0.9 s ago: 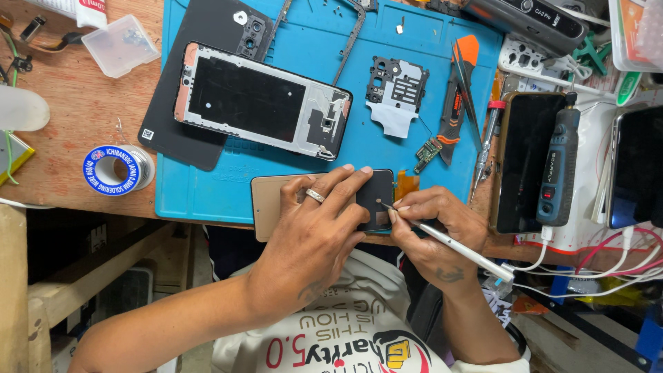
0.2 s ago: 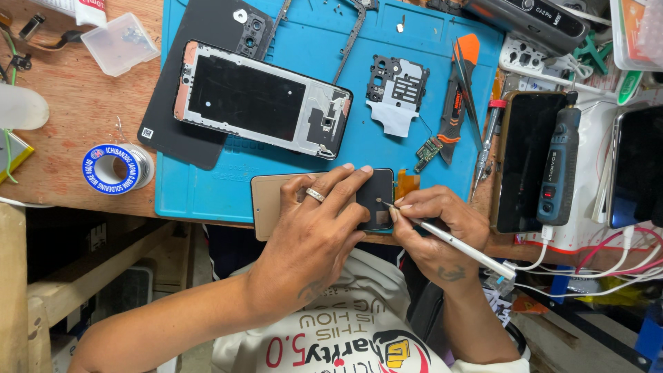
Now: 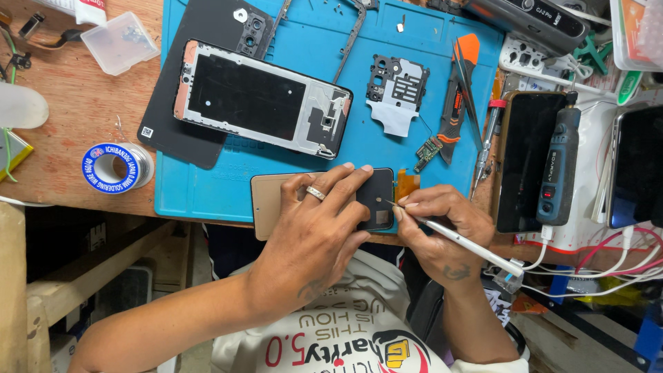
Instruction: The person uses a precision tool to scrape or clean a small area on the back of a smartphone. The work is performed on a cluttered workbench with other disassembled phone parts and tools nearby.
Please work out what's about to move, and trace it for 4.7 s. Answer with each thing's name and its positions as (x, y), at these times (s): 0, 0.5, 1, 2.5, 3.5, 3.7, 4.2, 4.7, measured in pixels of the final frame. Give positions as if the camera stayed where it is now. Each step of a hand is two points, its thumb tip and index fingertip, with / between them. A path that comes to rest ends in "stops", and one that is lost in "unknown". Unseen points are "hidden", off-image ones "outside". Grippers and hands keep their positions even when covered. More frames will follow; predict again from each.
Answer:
silver precision knife: (459, 240) (466, 241) (464, 241) (470, 248) (475, 245) (470, 238) (465, 243) (458, 244)
left hand: (362, 235)/(361, 219) (380, 210)/(377, 200) (369, 198)/(369, 190) (373, 241)/(383, 218) (364, 223)/(373, 193) (369, 232)/(369, 189) (365, 237)/(368, 186) (365, 238)/(372, 187)
right hand: (398, 211)/(412, 209) (405, 208)/(418, 208) (401, 209)/(416, 207) (412, 208)/(429, 215) (415, 204)/(432, 209) (420, 207)/(440, 204) (417, 218)/(430, 210) (413, 211)/(426, 203)

